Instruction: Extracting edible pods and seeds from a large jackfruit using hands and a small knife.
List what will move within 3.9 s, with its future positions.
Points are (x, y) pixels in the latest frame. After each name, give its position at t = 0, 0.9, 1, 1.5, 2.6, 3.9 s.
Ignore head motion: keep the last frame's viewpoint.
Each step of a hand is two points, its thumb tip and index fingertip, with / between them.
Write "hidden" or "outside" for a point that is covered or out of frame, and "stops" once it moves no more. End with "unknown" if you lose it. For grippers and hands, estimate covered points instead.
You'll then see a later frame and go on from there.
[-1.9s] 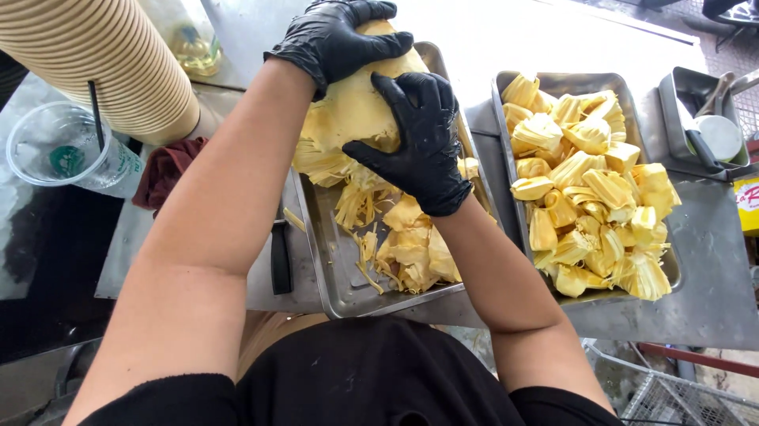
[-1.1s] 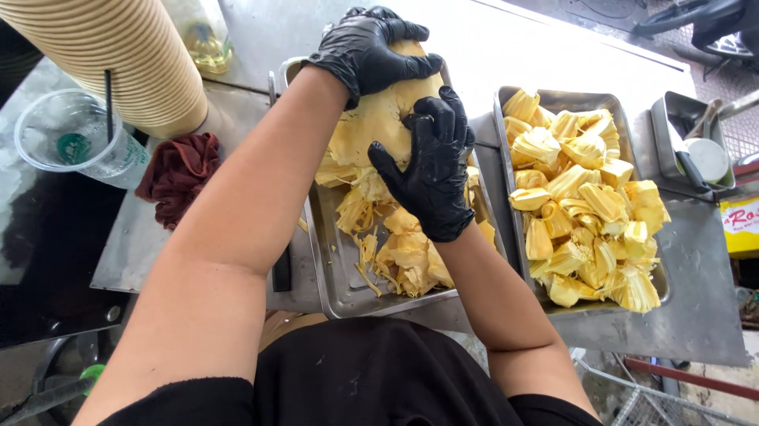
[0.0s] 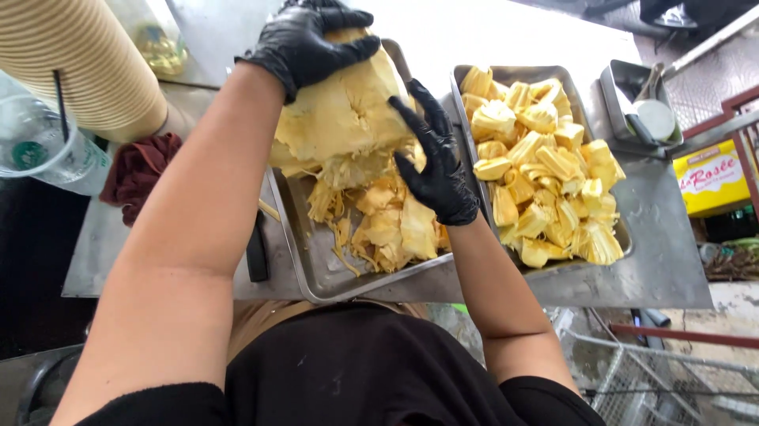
large peeled jackfruit: (342, 101) (342, 102) (342, 101) (348, 105) (326, 108) (313, 77)
left hand: (376, 50)/(364, 19) (380, 49)/(370, 17) (378, 48)/(370, 18) (383, 51)/(379, 28) (364, 96)/(373, 41) (354, 110)/(352, 46)
right hand: (396, 147)/(398, 94) (350, 164)/(367, 120) (348, 164)/(368, 122) (332, 177)/(369, 129) (353, 133)/(368, 91) (351, 68)/(351, 47)

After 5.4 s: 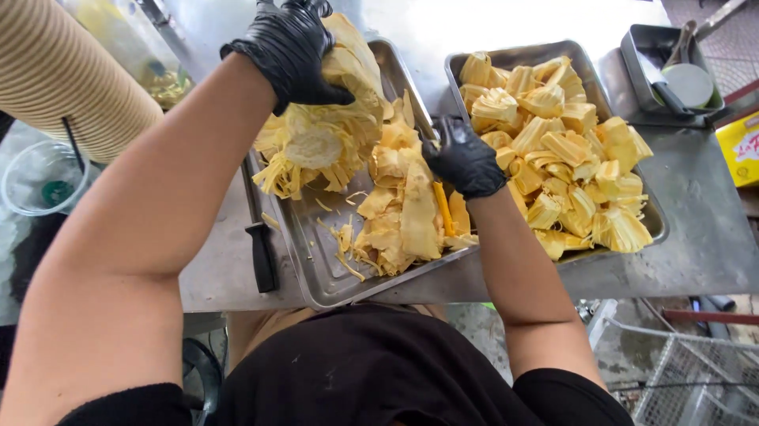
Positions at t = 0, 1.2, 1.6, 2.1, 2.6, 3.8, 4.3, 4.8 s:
large peeled jackfruit: (323, 106) (307, 98) (311, 97) (311, 93) (313, 95) (308, 93) (302, 103) (298, 107)
small yellow-handled knife: (438, 183) (406, 216) (404, 199) (386, 186) (383, 181) (356, 175) (350, 170) (347, 175)
left hand: (345, 101)/(323, 35) (341, 140)/(315, 95) (348, 145)/(323, 99) (346, 131)/(319, 92) (344, 126)/(318, 87) (346, 119)/(321, 77) (355, 110)/(320, 72) (352, 110)/(320, 69)
right hand: (423, 133)/(429, 113) (408, 205)/(376, 207) (397, 190)/(372, 200) (373, 178)/(358, 194) (368, 176)/(364, 191) (347, 162)/(343, 191) (348, 172)/(343, 189) (343, 198)/(347, 193)

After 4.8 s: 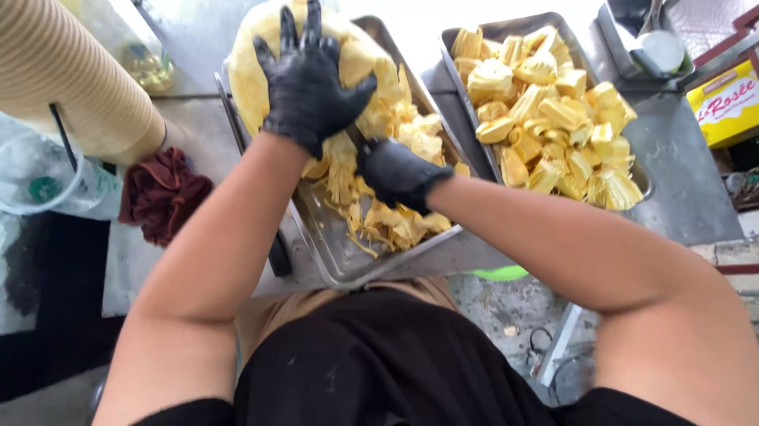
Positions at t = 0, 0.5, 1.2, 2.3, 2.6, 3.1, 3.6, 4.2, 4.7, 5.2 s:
large peeled jackfruit: (315, 80) (314, 82) (331, 75) (314, 70) (323, 79) (333, 91) (325, 86) (311, 86) (321, 87) (351, 75)
small yellow-handled knife: (365, 148) (354, 150) (404, 181) (395, 179) stops
yellow jackfruit pod: hidden hidden hidden (359, 116) (360, 109) (355, 116) (345, 80) (349, 110) (352, 118) (449, 100)
left hand: (370, 79)/(334, 41) (369, 71)/(329, 31) (361, 129)/(347, 49) (345, 136)/(339, 86) (353, 127)/(350, 78) (360, 113)/(345, 75) (337, 86)/(324, 64) (338, 97)/(326, 74) (334, 93)/(322, 69) (344, 97)/(333, 68)
right hand: (361, 173)/(364, 167) (343, 166)/(347, 161) (407, 182)/(409, 143) (350, 126)/(347, 96) (336, 124)/(352, 94) (360, 85)/(363, 90) (342, 121)/(328, 58) (330, 119)/(344, 94) (339, 141)/(367, 81) (465, 100)/(457, 84)

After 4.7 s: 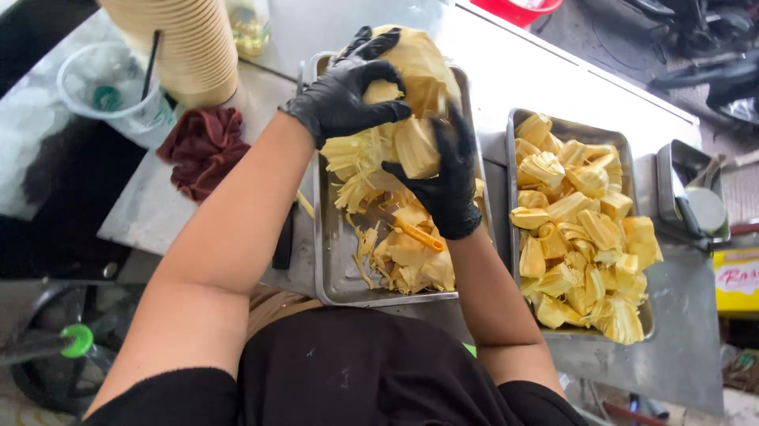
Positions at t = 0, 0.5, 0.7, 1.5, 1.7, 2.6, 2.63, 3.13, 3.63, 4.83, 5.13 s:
large peeled jackfruit: (391, 104) (423, 105) (420, 103) (404, 92) (399, 99) (411, 118) (411, 117) (416, 116) (418, 100) (430, 127) (432, 123)
small yellow-handled knife: (400, 224) (400, 224) (400, 224) (400, 224) (400, 224) (400, 224) (400, 224) (400, 224) (426, 200) (509, 220) (504, 218)
yellow jackfruit pod: (416, 147) (501, 164) (610, 155) (600, 119) (600, 119) (600, 119) (600, 119) (600, 119) (600, 119) hidden hidden
left hand: (401, 114)/(399, 89) (409, 121)/(410, 92) (409, 115)/(405, 88) (392, 94)/(401, 70) (359, 52)/(372, 21) (426, 69)/(429, 39) (424, 69)/(427, 39) (419, 57)/(421, 39) (411, 101)/(401, 67) (440, 155)/(453, 132) (441, 158)/(454, 134)
right hand: (389, 160)/(444, 119) (514, 169)/(511, 150) (640, 160)/(622, 141) (434, 119)/(458, 77) (378, 117)/(422, 62) (468, 123)/(492, 91) (466, 123)/(490, 98) (489, 133)/(489, 125) (449, 205)/(445, 190) (514, 233)/(498, 209) (507, 229)/(488, 199)

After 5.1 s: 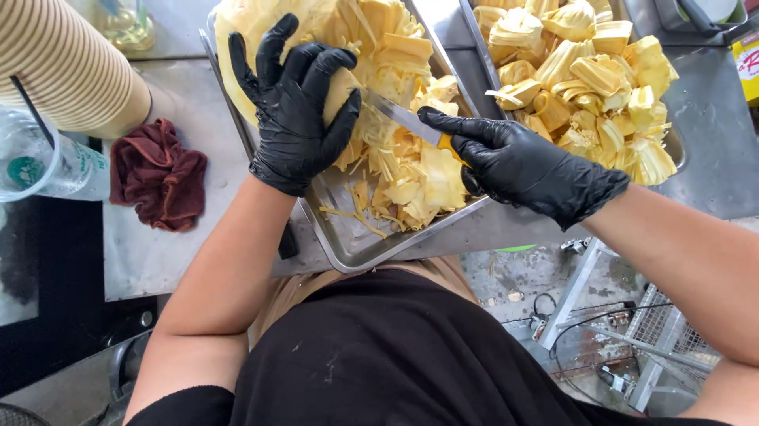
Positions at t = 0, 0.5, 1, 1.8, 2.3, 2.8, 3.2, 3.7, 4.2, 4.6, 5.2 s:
large peeled jackfruit: (318, 65) (315, 66) (312, 58) (323, 66) (324, 66) (308, 58) (298, 56) (300, 61) (310, 58) (309, 64) (270, 82)
small yellow-handled knife: (436, 137) (406, 129) (383, 122) (367, 108) (366, 106) (359, 108) (347, 109) (361, 126) (377, 127) (397, 150) (357, 211)
yellow jackfruit pod: (339, 92) (336, 94) (333, 90) (321, 46) (312, 33) (288, 37) (271, 33) (278, 37) (287, 34) (267, 63) (237, 110)
left hand: (349, 99)/(346, 67) (349, 97)/(343, 64) (348, 94)/(340, 61) (335, 56)/(332, 25) (326, 38)/outside (328, 39)/(318, 3) (319, 30)/outside (322, 32)/outside (326, 36)/outside (296, 22)/outside (227, 27)/(272, 19)
right hand: (451, 147)/(422, 121) (413, 129)/(388, 94) (396, 135)/(369, 99) (376, 117)/(363, 94) (367, 110)/(356, 88) (362, 118)/(342, 92) (364, 129)/(333, 95) (364, 143)/(337, 118) (363, 145)/(349, 124) (410, 182)/(371, 146) (292, 122)/(288, 65)

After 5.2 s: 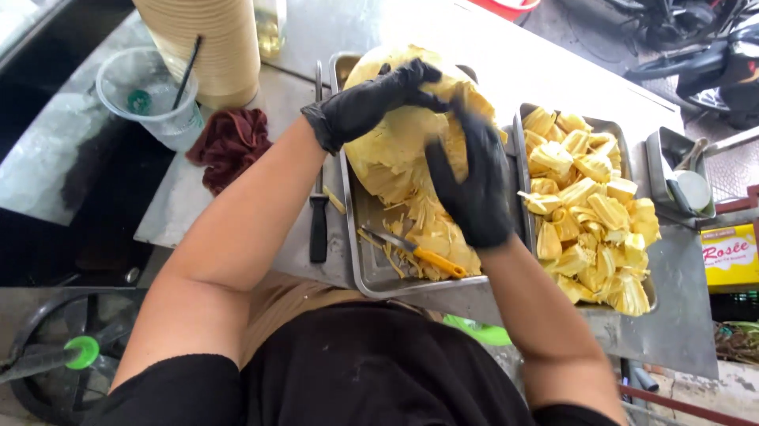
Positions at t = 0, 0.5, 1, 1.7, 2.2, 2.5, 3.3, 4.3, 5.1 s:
large peeled jackfruit: (413, 118) (413, 123) (416, 127) (429, 127) (443, 125) (451, 117) (428, 110) (419, 111) (445, 112)
yellow jackfruit pod: (415, 128) (398, 136) (387, 189) (441, 239) (642, 144) (611, 143) (641, 144) stops
left hand: (410, 72)/(436, 79) (442, 85)/(441, 60) (435, 74)/(435, 56) (440, 66)/(434, 44) (438, 111)/(440, 64) (439, 90)/(444, 56) (405, 134)/(380, 79) (446, 97)/(445, 85) (461, 86)/(472, 56)
right hand: (422, 152)/(448, 114) (381, 140)/(415, 105) (381, 205)/(396, 189) (454, 252)/(452, 221) (633, 145)/(660, 148) (616, 152)/(633, 140) (463, 121)/(487, 77) (429, 160)/(470, 121) (479, 132)/(514, 97)

